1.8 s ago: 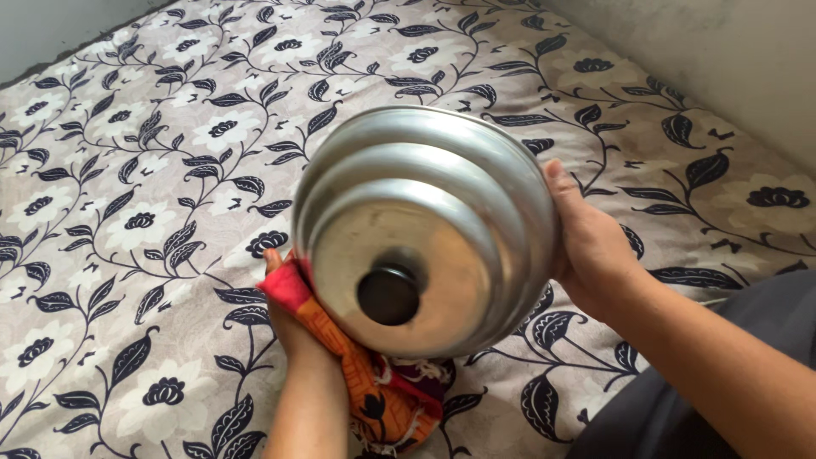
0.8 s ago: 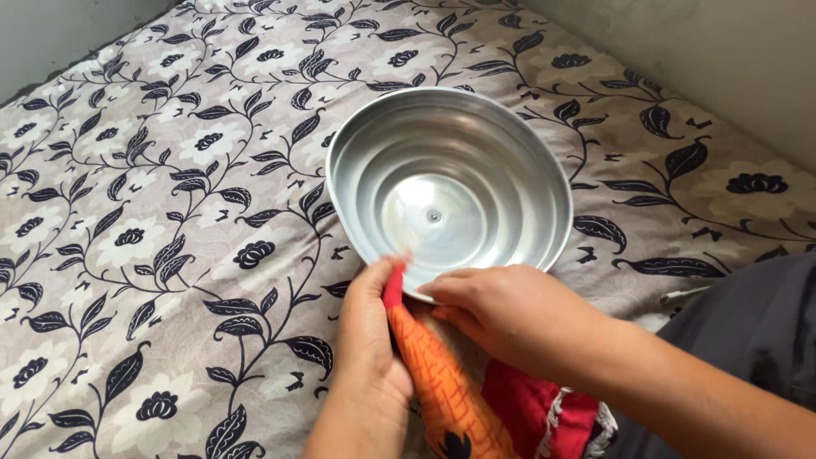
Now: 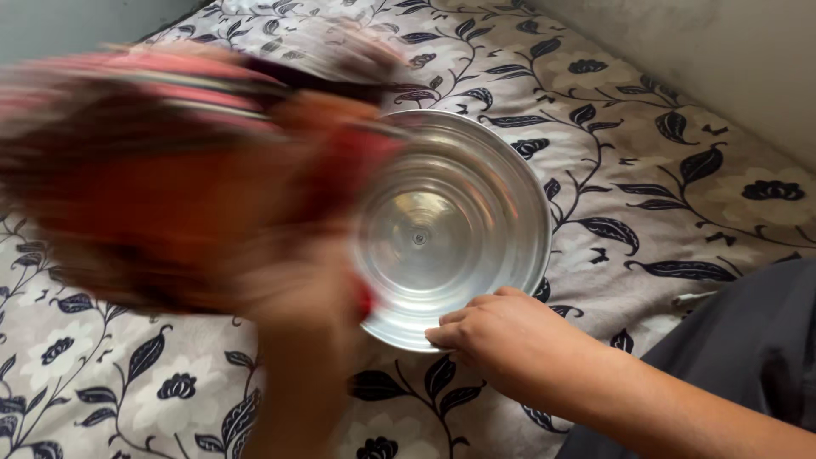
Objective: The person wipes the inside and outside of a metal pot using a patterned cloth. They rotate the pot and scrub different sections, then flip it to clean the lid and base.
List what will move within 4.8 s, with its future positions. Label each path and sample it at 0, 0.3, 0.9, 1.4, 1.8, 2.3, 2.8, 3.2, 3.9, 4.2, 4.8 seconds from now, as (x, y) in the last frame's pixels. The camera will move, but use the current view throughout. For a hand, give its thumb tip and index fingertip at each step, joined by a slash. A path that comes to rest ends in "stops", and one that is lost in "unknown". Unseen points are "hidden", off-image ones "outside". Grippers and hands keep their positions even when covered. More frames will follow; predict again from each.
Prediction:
ridged metal pot lid with black knob: (440, 232) (414, 267) (393, 282) (418, 263) (425, 249) (414, 256) (419, 228) hidden hidden hidden hidden
red and orange patterned cloth: (191, 172) (431, 276) (439, 293) (408, 264) (462, 274) (432, 235) (404, 247) hidden hidden hidden hidden
left hand: (358, 207)/(344, 152) (446, 255)/(429, 228) (469, 308)/(429, 241) (373, 282)/(367, 226) (498, 265)/(425, 246) (452, 268)/(448, 203) (442, 266)/(371, 204) unknown
right hand: (459, 355)/(446, 347) (492, 392)/(457, 388) (461, 254)/(468, 232) (507, 233)/(497, 155) (480, 228)/(494, 153) (478, 246)/(485, 171) (529, 260)/(554, 132) unknown

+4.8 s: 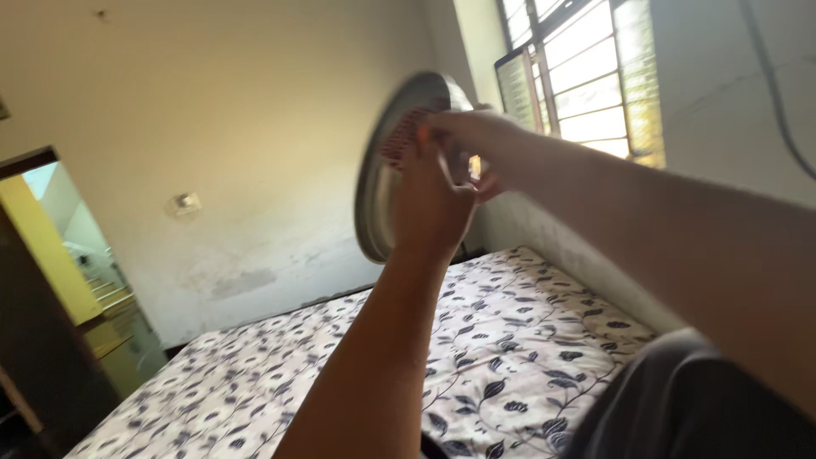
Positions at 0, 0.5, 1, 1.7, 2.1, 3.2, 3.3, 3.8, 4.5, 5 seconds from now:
ridged metal pot lid with black knob: (411, 166) (389, 136) (383, 138) (424, 138) (423, 143) (449, 143) (437, 136) (378, 131) (407, 108) (411, 156)
red and orange patterned cloth: (414, 140) (423, 123) (404, 169) (461, 156) (426, 155) (443, 199) (441, 193) (436, 170) (403, 164) (456, 167)
left hand: (472, 186)/(442, 140) (471, 196)/(454, 133) (458, 219)/(416, 188) (480, 225)/(497, 168) (452, 207)/(467, 180) (461, 244)/(463, 214) (472, 246)/(469, 200) (489, 243)/(510, 165) (447, 203)/(424, 189) (473, 204)/(463, 172)
right hand: (429, 118)/(436, 139) (448, 111)/(445, 136) (447, 101)/(469, 96) (513, 103)/(497, 119) (522, 122)/(488, 133) (526, 138)/(525, 140) (516, 149)/(523, 140) (504, 115)/(516, 109) (519, 126)/(512, 127) (494, 143)/(497, 157)

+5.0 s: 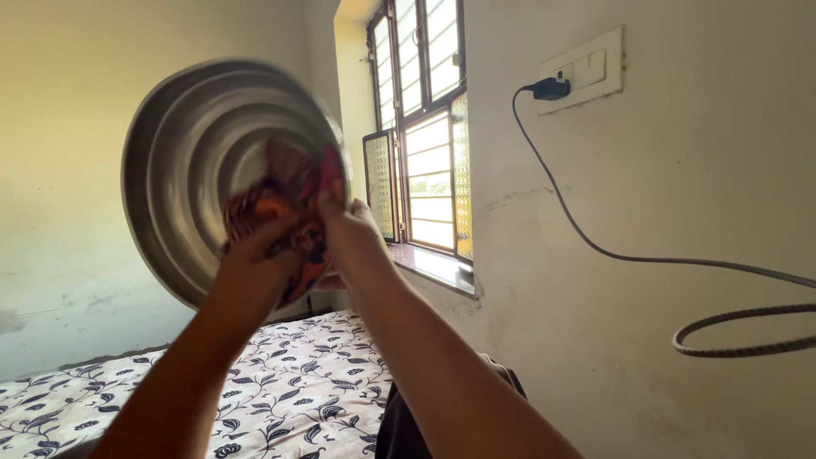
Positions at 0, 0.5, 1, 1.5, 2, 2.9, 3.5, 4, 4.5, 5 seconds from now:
ridged metal pot lid with black knob: (235, 186) (165, 226) (219, 188) (143, 238) (209, 189) (176, 200) (193, 184) (208, 181) (241, 154) (309, 146)
red and orange patterned cloth: (287, 210) (180, 182) (247, 225) (188, 177) (219, 227) (153, 221) (241, 189) (202, 213) (249, 203) (259, 193)
left hand: (297, 249)/(294, 217) (241, 238)/(204, 188) (291, 255)/(284, 241) (249, 239)/(234, 206) (286, 253)/(255, 238) (269, 240)/(211, 242) (289, 248)/(281, 241) (268, 254)/(236, 252) (307, 251)/(315, 226) (321, 257)/(276, 214)
right hand: (323, 192)/(329, 209) (300, 197)/(284, 229) (320, 194)/(322, 201) (287, 203)/(276, 226) (309, 200)/(311, 204) (305, 214)/(309, 214) (311, 201)/(302, 214) (315, 204)/(304, 217) (338, 194)/(329, 201) (375, 200)/(358, 213)

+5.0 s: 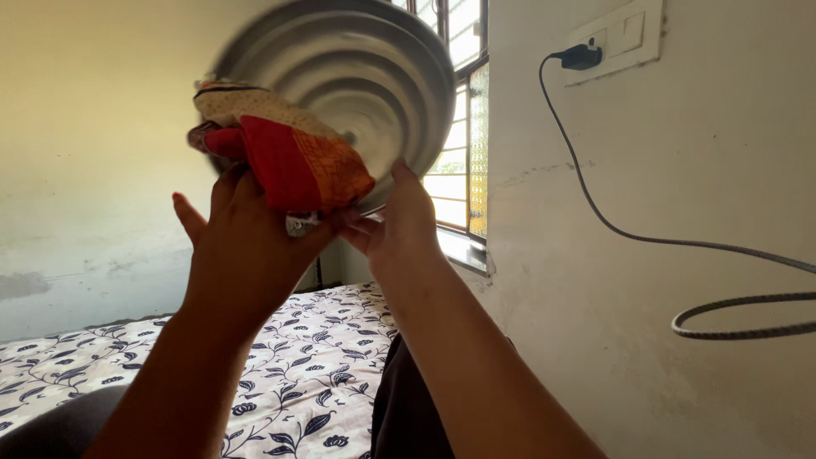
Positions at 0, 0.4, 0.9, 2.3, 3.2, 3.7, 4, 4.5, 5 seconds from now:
ridged metal pot lid with black knob: (331, 108) (250, 129) (295, 114) (256, 136) (404, 133) (362, 141) (244, 144) (277, 133) (269, 88)
red and orange patterned cloth: (283, 153) (280, 160) (255, 130) (274, 183) (389, 164) (343, 183) (229, 183) (260, 194) (279, 174)
left hand: (344, 221)/(299, 176) (336, 214)/(324, 201) (294, 195)/(279, 184) (315, 223)/(314, 211) (406, 220)/(401, 226) (378, 229)/(372, 227) (247, 236)/(240, 230) (275, 259)/(272, 253) (313, 218)/(304, 205)
right hand: (398, 167)/(379, 181) (359, 172)/(338, 180) (380, 171)/(358, 173) (356, 166)/(326, 182) (436, 179)/(399, 156) (427, 182)/(380, 174) (344, 159)/(328, 178) (361, 174)/(340, 182) (388, 163)/(341, 164)

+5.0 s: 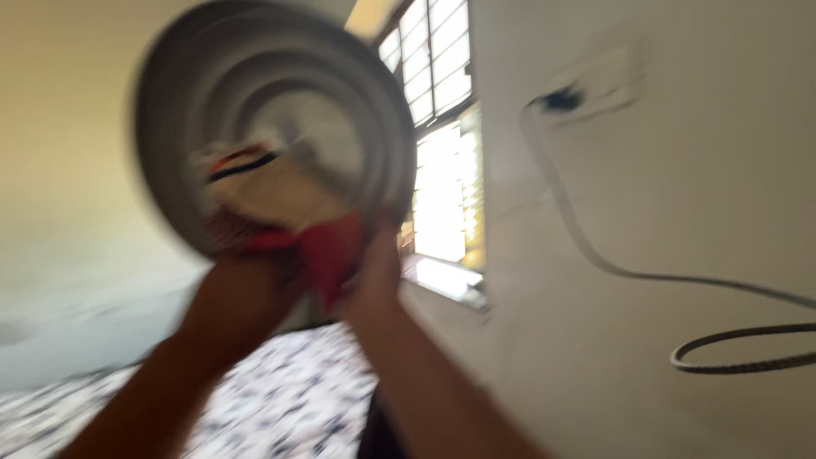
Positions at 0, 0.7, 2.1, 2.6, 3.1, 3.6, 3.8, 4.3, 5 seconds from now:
ridged metal pot lid with black knob: (274, 138) (266, 190) (214, 222) (246, 175) (293, 258) (321, 404) (327, 428) outside outside
red and orange patterned cloth: (283, 219) (314, 233) (254, 223) (263, 193) (304, 282) (343, 428) (325, 431) outside outside
left hand: (317, 262)/(308, 247) (334, 296)/(336, 278) (304, 229)/(292, 215) (314, 216)/(296, 210) (296, 300)/(282, 297) (370, 413)/(365, 377) (367, 453)/(368, 425) outside outside
right hand: (390, 204)/(343, 206) (372, 201)/(335, 204) (340, 204)/(310, 233) (370, 181)/(330, 204) (356, 258)/(336, 275) (379, 383)/(369, 401) (381, 422)/(369, 442) outside (365, 451)/outside

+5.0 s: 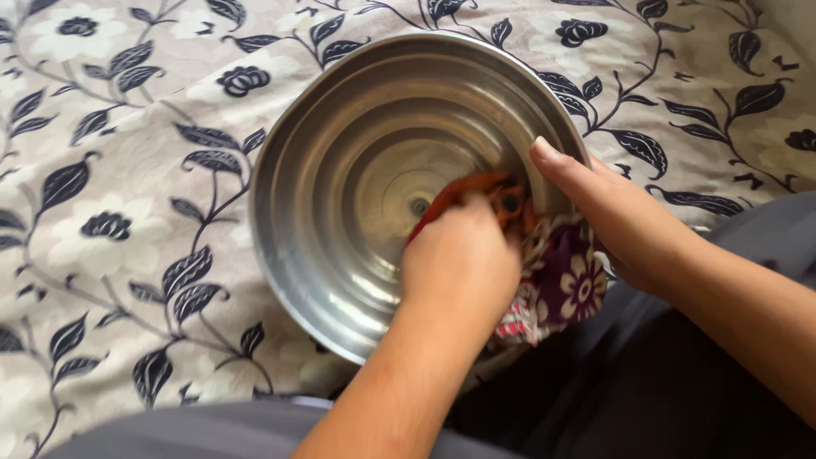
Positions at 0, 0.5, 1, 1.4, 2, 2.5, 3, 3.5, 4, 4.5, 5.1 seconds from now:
ridged metal pot lid with black knob: (421, 201) (434, 200) (432, 198) (415, 190) (430, 207) (511, 71) (447, 166) stops
red and orange patterned cloth: (513, 258) (437, 211) (472, 203) (384, 162) (504, 277) outside (303, 145) (393, 139) (620, 18) (523, 123) (522, 170)
left hand: (506, 231)/(477, 215) (391, 172)/(377, 154) (542, 252)/(476, 167) (406, 184)/(405, 114) (513, 247)/(482, 216) (279, 56)/(306, 29) (213, 60)/(248, 52) (348, 111)/(333, 71) (466, 94)/(480, 84) (403, 127)/(355, 84) (384, 154)/(355, 157)
right hand: (547, 152)/(532, 146) (559, 183)/(538, 176) (550, 177)/(529, 193) (536, 195)/(519, 171) (545, 191)/(530, 174) (584, 223)/(555, 185) (497, 309)/(462, 242) (466, 157)/(458, 55) (696, 41)/outside (457, 112)/(461, 51) (462, 165)/(485, 90)

